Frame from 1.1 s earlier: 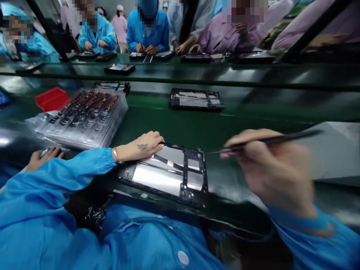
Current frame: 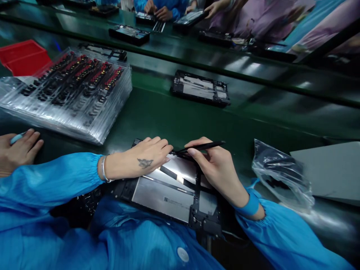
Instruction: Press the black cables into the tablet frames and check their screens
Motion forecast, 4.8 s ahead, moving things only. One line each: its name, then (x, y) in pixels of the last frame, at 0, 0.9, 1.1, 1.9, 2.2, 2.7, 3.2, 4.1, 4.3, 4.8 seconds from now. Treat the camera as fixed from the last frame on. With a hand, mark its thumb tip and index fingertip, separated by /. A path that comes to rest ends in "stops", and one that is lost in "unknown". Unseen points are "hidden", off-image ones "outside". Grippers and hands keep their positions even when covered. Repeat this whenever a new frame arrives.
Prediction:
black tweezers: (200, 147) (201, 147) (202, 148) (210, 145) (213, 144) (218, 143) (205, 149) (169, 166) (160, 185) (153, 173)
black flex cable: hidden hidden hidden hidden hidden hidden hidden (159, 151) (137, 180) (139, 173)
left hand: (170, 158)/(168, 155) (170, 159)/(167, 155) (169, 159)/(167, 154) (98, 76)/(100, 71) (101, 74)/(102, 72) (98, 68)/(97, 66) (157, 180)/(161, 172) (152, 165)/(145, 171) (121, 189)/(115, 194) (73, 193)/(73, 198)

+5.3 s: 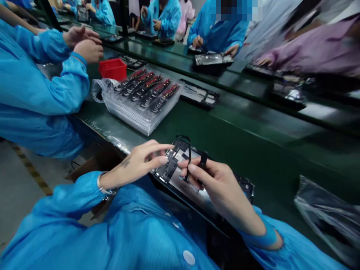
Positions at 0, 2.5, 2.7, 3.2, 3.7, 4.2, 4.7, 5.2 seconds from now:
black tweezers: (202, 161) hidden (227, 152) (248, 145) (254, 159) (250, 184) (244, 181) (242, 180)
black flex cable: (190, 154) hidden (191, 163) (211, 140) (214, 149) (215, 166) (216, 169) (214, 170)
left hand: (163, 156)/(164, 156) (118, 155)/(124, 154) (157, 161)/(158, 154) (217, 143)/(209, 147) (210, 150)/(215, 149) (208, 150)/(206, 154) (205, 162)/(210, 160) (200, 162)/(205, 163)

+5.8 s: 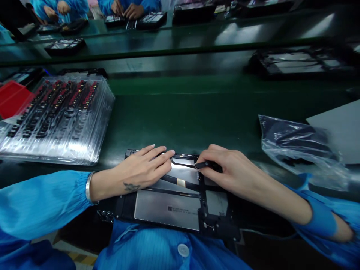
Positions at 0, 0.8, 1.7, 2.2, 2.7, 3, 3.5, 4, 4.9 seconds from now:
black tweezers: (206, 164) (209, 164) (202, 164) (210, 159) (204, 268) outside (188, 243) hidden (269, 197)
black tablet frame with screen: (175, 195) (175, 195) (175, 195) (175, 195) (172, 188) (171, 185) (170, 181) hidden (197, 169)
black flex cable: (181, 164) (184, 165) (184, 164) (189, 161) (187, 158) (183, 158) (182, 149) hidden hidden
left hand: (161, 167)/(167, 163) (157, 169)/(173, 162) (157, 168)/(173, 162) (175, 165)/(189, 159) (173, 153)/(182, 152) (170, 149)/(168, 151) (174, 151)/(171, 145) unknown
right hand: (200, 164)/(199, 171) (203, 163)/(205, 170) (201, 164)/(204, 170) (204, 158)/(202, 155) outside/(144, 234) outside/(141, 235) (174, 239)/(157, 233) (320, 216)/(350, 207) (229, 177)/(225, 159)

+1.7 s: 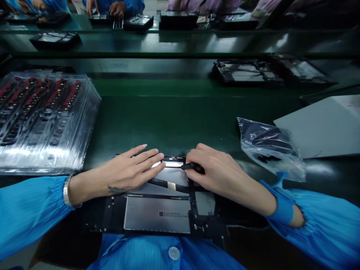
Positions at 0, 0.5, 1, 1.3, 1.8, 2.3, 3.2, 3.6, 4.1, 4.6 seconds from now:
black tweezers: (190, 166) (197, 161) outside outside (180, 250) outside (251, 196) (251, 194) (256, 219) (261, 246)
black tablet frame with screen: (163, 198) (163, 198) (163, 194) (161, 191) (160, 189) hidden (184, 182) (185, 182) (195, 189) (200, 203)
black flex cable: (173, 167) (179, 163) (176, 160) (172, 161) (171, 152) hidden hidden hidden hidden hidden
left hand: (147, 172)/(163, 165) (165, 169)/(178, 161) (163, 156)/(171, 154) (160, 152)/(158, 154) (163, 155)/(160, 149) unknown
right hand: (190, 165)/(192, 171) (192, 160)/(190, 157) outside/(134, 248) outside/(130, 253) (166, 247)/(148, 245) (295, 214)/(316, 203) (215, 179)/(211, 161) (216, 179)/(211, 158) unknown

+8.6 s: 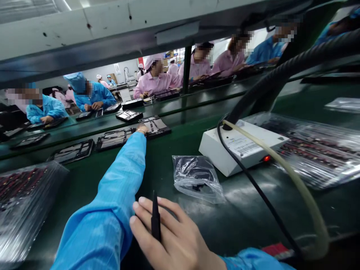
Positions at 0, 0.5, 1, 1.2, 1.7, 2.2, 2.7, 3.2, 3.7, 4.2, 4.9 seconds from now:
black tweezers: (155, 219) (184, 244) (228, 188) (225, 188) (221, 192) (253, 207) hidden hidden (167, 218) (127, 200) (127, 202)
black tablet frame with screen: (155, 126) (140, 157) (95, 247) (103, 256) (107, 269) stops
right hand: (145, 238)/(131, 219) (161, 234)/(148, 195) (217, 186)/(215, 183) (215, 188)/(213, 184) (211, 191)/(210, 190) (235, 204)/(230, 201) unknown

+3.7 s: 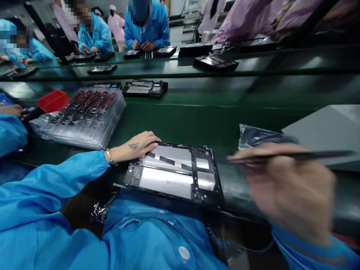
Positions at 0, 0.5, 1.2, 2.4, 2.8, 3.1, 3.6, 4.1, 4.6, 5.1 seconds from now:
black tweezers: (290, 157) (193, 138) (193, 139) hidden (205, 139) (195, 140) (161, 141) (165, 137) (162, 157) (154, 160)
black flex cable: hidden hidden hidden hidden hidden hidden (152, 130) (153, 130) (149, 139) (143, 165)
left hand: (157, 144)/(161, 142) (160, 147)/(164, 148) (160, 147)/(164, 148) (117, 108)/(120, 110) (105, 100)/(107, 98) (96, 92)/(97, 91) (152, 172)/(156, 168) (153, 168)/(157, 163) (142, 147)/(139, 154) (80, 197)/(79, 203)
right hand: (239, 148)/(229, 146) (185, 138)/(185, 141) (184, 140)/(183, 142) unknown

